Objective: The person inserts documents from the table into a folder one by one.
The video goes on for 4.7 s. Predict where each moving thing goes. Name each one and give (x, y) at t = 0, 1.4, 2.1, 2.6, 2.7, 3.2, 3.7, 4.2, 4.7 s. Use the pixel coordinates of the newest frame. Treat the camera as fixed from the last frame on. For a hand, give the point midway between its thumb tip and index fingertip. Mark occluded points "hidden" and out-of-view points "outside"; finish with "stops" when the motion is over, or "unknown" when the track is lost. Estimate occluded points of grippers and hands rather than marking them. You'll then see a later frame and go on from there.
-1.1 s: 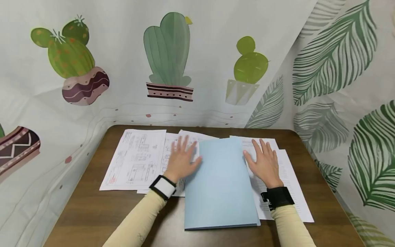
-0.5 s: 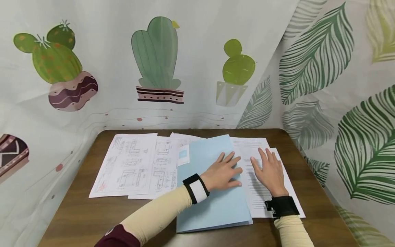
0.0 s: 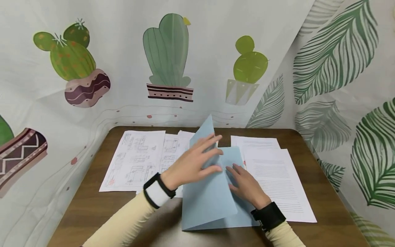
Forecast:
light blue folder with metal clip: (213, 182) (185, 187) (184, 188) (184, 186) stops
left hand: (219, 162) (153, 182) (183, 186) (184, 186) unknown

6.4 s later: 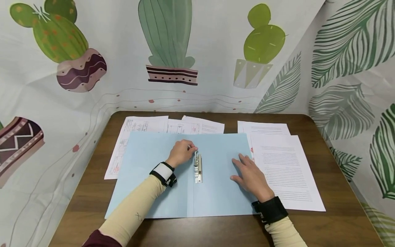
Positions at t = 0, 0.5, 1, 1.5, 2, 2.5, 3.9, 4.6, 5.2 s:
left hand: (194, 150) (194, 150) (192, 153) (189, 173) unknown

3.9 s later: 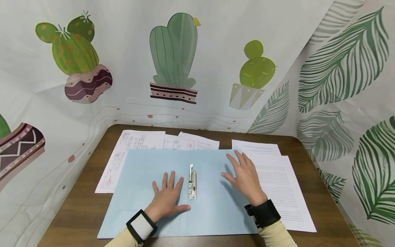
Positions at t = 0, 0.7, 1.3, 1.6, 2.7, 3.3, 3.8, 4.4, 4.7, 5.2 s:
right hand: (222, 165) (250, 166) (282, 173) (292, 177) (290, 181) (290, 183) (288, 184) (296, 182) stops

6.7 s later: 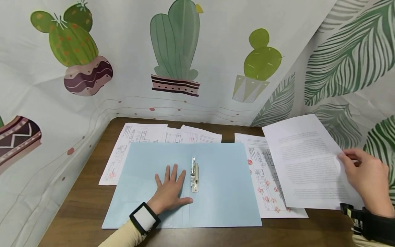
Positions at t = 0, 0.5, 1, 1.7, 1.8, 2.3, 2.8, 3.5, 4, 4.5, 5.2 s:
white sheet of printed text: (310, 163) (296, 162) (268, 164) (241, 173) (239, 173) (231, 174) (226, 178) (223, 182) stops
right hand: (341, 155) (325, 154) (289, 156) (260, 162) (258, 162) (250, 164) (245, 168) (243, 174) (244, 180) stops

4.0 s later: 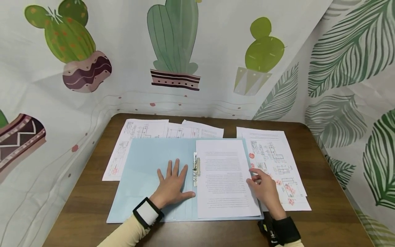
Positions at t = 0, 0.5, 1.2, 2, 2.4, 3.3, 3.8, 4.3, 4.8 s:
right hand: (246, 175) (246, 177) (245, 177) (245, 177) (246, 175) (263, 159) (276, 158) (288, 159) (297, 160)

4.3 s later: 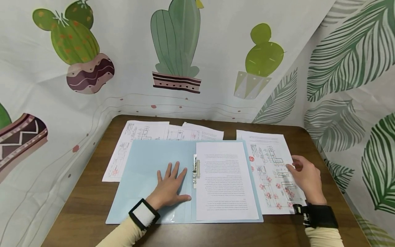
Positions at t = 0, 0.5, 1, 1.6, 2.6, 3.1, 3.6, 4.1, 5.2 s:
right hand: (287, 162) (297, 163) (297, 163) (289, 165) (283, 169) (282, 169) (283, 168) (283, 167) (289, 167)

